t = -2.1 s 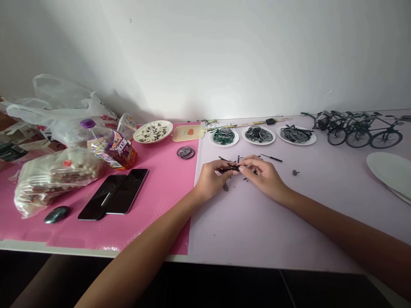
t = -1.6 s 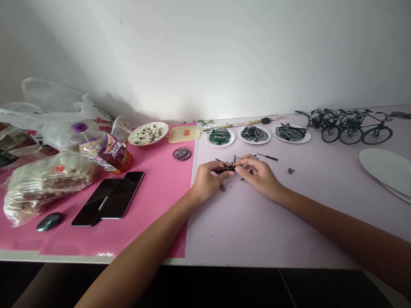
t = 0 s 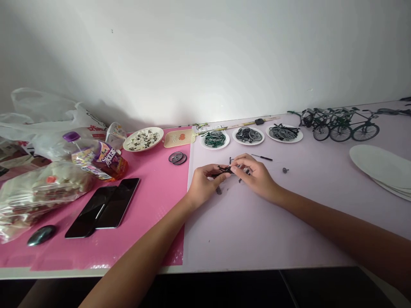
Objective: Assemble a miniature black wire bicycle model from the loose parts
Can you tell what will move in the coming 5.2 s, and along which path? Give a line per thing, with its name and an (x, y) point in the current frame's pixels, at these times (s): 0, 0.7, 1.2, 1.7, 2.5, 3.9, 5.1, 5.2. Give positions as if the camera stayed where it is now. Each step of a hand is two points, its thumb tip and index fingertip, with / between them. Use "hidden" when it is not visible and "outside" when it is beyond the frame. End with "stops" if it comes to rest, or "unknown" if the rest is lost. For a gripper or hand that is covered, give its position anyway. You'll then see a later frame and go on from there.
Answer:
miniature black bicycle frame: (223, 170) (223, 171) (222, 171) (222, 170) (222, 171) (216, 165) (221, 167) (221, 167)
small black-handled screwdriver: (263, 157) (263, 157) (263, 157) (263, 157) (263, 157) (260, 149) (237, 166) (237, 166)
left hand: (232, 173)/(228, 174) (233, 174)/(229, 174) (233, 175)/(228, 175) (231, 174)/(229, 171) (231, 175)/(230, 171) (222, 170)/(222, 166) (223, 172)/(224, 170) (223, 172)/(224, 170)
right hand: (232, 167)/(231, 169) (230, 168)/(228, 169) (230, 169)/(228, 169) (231, 170)/(229, 170) (231, 171)/(230, 171) (261, 151)/(263, 153) (240, 164)/(235, 169) (239, 165)/(235, 169)

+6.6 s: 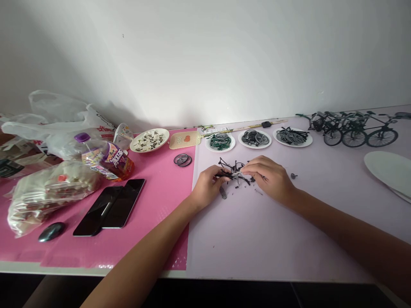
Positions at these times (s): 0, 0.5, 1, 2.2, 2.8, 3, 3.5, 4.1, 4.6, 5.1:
miniature black bicycle frame: (227, 171) (227, 171) (228, 173) (227, 171) (226, 169) (226, 169) (227, 168) (225, 168) (226, 169) (219, 163)
small black-handled screwdriver: (244, 172) (244, 172) (246, 174) (245, 174) (246, 176) (246, 176) (245, 176) (245, 176) (246, 176) (264, 155)
left hand: (229, 177)/(230, 174) (229, 178)/(231, 175) (230, 179)/(233, 176) (231, 179)/(234, 177) (227, 177)/(232, 173) (227, 177)/(233, 173) (225, 178)/(235, 173) (224, 176)/(232, 172) (224, 177)/(234, 173) (224, 171)/(226, 166)
right hand: (248, 169)/(240, 174) (251, 169)/(239, 174) (243, 173)/(248, 178) (244, 175)/(250, 180) (243, 176)/(246, 181) (243, 176)/(250, 183) (244, 176)/(253, 183) (243, 178)/(246, 180) (242, 177)/(251, 183) (258, 157)/(260, 159)

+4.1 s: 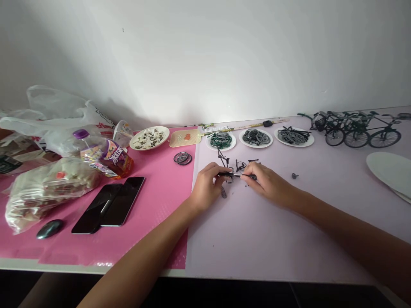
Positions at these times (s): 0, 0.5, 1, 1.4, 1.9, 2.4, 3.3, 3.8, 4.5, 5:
miniature black bicycle frame: (225, 167) (227, 168) (219, 161) (218, 163) (235, 164) (232, 164) (226, 167) (226, 166) (232, 175) (233, 173)
small black-handled screwdriver: (246, 175) (246, 175) (265, 154) (264, 156) (266, 163) stops
left hand: (225, 175)/(232, 171) (224, 176)/(235, 172) (225, 170)/(226, 165) (225, 171)/(226, 166) (231, 179)/(237, 178) (226, 180)/(236, 174) (229, 168)/(226, 171) (231, 165)/(232, 173) (225, 175)/(231, 169) (240, 185)/(231, 168)
right hand: (243, 177)/(247, 179) (243, 176)/(252, 182) (259, 156)/(261, 158) (260, 158)/(258, 159) (242, 171)/(241, 169) (239, 179)/(240, 174) (244, 170)/(242, 167) (243, 172)/(241, 169) (250, 172)/(242, 158) (249, 169)/(247, 159)

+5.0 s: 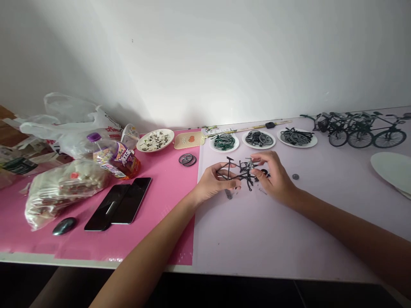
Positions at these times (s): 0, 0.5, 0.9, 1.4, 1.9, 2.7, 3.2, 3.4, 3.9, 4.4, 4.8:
miniature black bicycle frame: (236, 174) (234, 168) (240, 165) (242, 168) (238, 171) (239, 173) (240, 167) (241, 167) (224, 162) stops
miniature black spoked wheel: (186, 159) (186, 159) (186, 159) (187, 156) (211, 163) (219, 171) (236, 177) (237, 179) (253, 163) (248, 166) (247, 167)
left hand: (244, 185)/(235, 168) (240, 175)/(230, 163) (197, 152)/(193, 150) (195, 156)/(184, 150) (208, 153)/(222, 162) (219, 156)/(233, 176) (253, 187)/(240, 168) (255, 197)/(242, 169) (230, 166)/(222, 161) (229, 167)/(228, 164) (232, 168)/(229, 164)
right hand: (253, 169)/(250, 159) (249, 171)/(248, 173) (254, 167)/(252, 170) (254, 167)/(252, 171) (252, 174)/(250, 176) (253, 169)/(249, 171) (253, 177)/(244, 171) (253, 182)/(241, 181) (259, 161)/(256, 159) (252, 164)/(257, 159) (249, 164)/(250, 158)

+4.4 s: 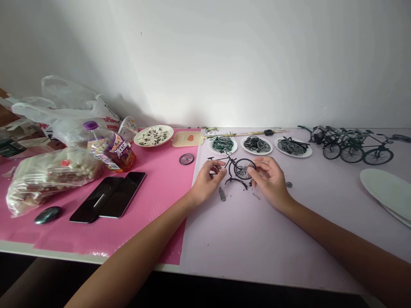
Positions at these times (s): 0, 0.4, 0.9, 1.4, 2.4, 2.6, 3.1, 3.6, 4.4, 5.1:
miniature black bicycle frame: (223, 166) (223, 166) (222, 166) (223, 167) (226, 166) (226, 165) (221, 170) (219, 170) (211, 162) (211, 163)
miniature black spoked wheel: (245, 169) (243, 170) (242, 170) (242, 170) (245, 169) (246, 169) (241, 175) (240, 174) (230, 164) (230, 165)
left hand: (226, 169)/(224, 166) (228, 171)/(226, 167) (227, 170)/(226, 166) (226, 171)/(226, 167) (229, 173)/(222, 170) (227, 168)/(212, 163) (236, 179)/(233, 181) (235, 178)/(231, 182) (226, 166)/(220, 173) (227, 167)/(219, 174)
right hand: (248, 168)/(253, 164) (245, 168)/(247, 162) (245, 169)/(247, 164) (246, 168)/(249, 164) (244, 169)/(251, 163) (245, 168)/(252, 162) (241, 175)/(247, 167) (242, 174)/(246, 167) (248, 175)/(254, 182) (246, 175)/(251, 183)

